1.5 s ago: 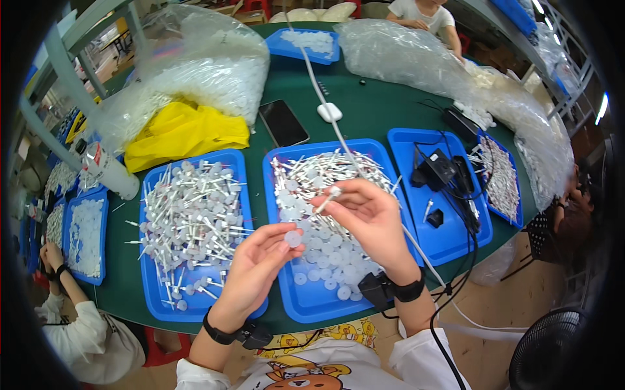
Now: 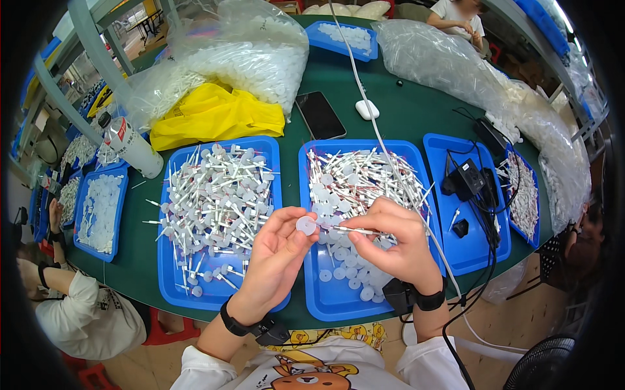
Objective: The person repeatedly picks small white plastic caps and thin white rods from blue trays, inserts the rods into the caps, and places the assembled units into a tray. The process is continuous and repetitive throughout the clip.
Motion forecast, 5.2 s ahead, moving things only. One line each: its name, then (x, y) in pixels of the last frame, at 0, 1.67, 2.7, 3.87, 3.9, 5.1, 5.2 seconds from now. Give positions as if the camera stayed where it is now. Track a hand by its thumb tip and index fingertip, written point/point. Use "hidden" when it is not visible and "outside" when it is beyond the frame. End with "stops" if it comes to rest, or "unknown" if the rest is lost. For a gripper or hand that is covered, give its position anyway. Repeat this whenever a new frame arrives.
round translucent white cap: (307, 225) (327, 250) hidden hidden hidden hidden hidden
thin white rod with wires: (353, 230) (339, 249) hidden hidden hidden hidden hidden
small bunch of white rods: (496, 222) (496, 222) (496, 222) (496, 222) (495, 224) (501, 239) (480, 228)
left hand: (298, 234)/(302, 210) (330, 267)/(323, 243) (250, 286)/(242, 266) (256, 283)/(242, 260) (257, 283)/(243, 259) (265, 284)/(248, 261) (266, 283)/(249, 260)
right hand: (354, 239)/(347, 226) (344, 251)/(344, 251) (508, 232)/(506, 230) (488, 232)/(494, 227) (486, 231)/(493, 226) (476, 248)/(482, 253) (453, 238)/(453, 241)

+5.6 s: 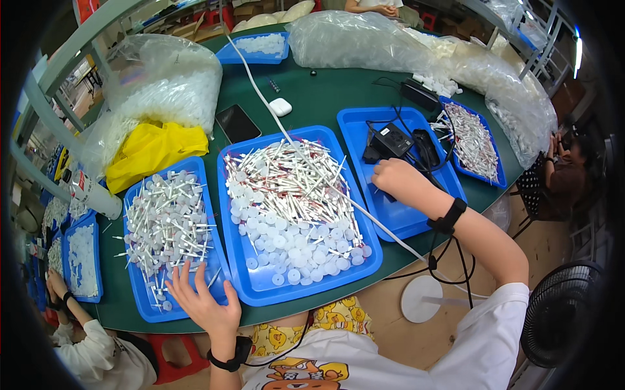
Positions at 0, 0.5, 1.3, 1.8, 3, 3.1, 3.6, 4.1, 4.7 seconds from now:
thin white rod: (366, 177) (346, 169) hidden hidden hidden hidden hidden hidden hidden
small blue tray of white rods: (473, 141) (473, 141) (473, 141) (471, 143) (482, 138) (482, 138) (483, 130) (489, 128) (489, 128)
left hand: (222, 285)/(202, 267) (220, 286)/(200, 268) (210, 288)/(190, 272) (209, 289)/(190, 275) (211, 280)/(196, 269) stops
right hand: (383, 185)/(381, 183) (356, 190)/(347, 176) (444, 165)/(450, 136) (441, 139)/(444, 122) (456, 175)/(460, 170) (456, 175)/(461, 171) (474, 171)/(477, 167) (517, 185)/(521, 183) (503, 185)/(503, 189)

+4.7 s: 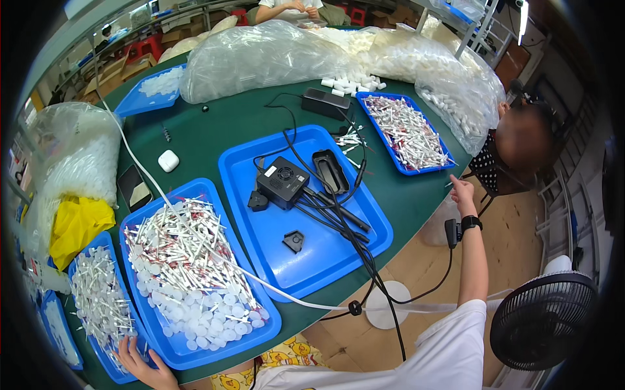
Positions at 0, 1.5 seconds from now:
right hand: (453, 178)/(453, 182) (339, 158)/(354, 124)

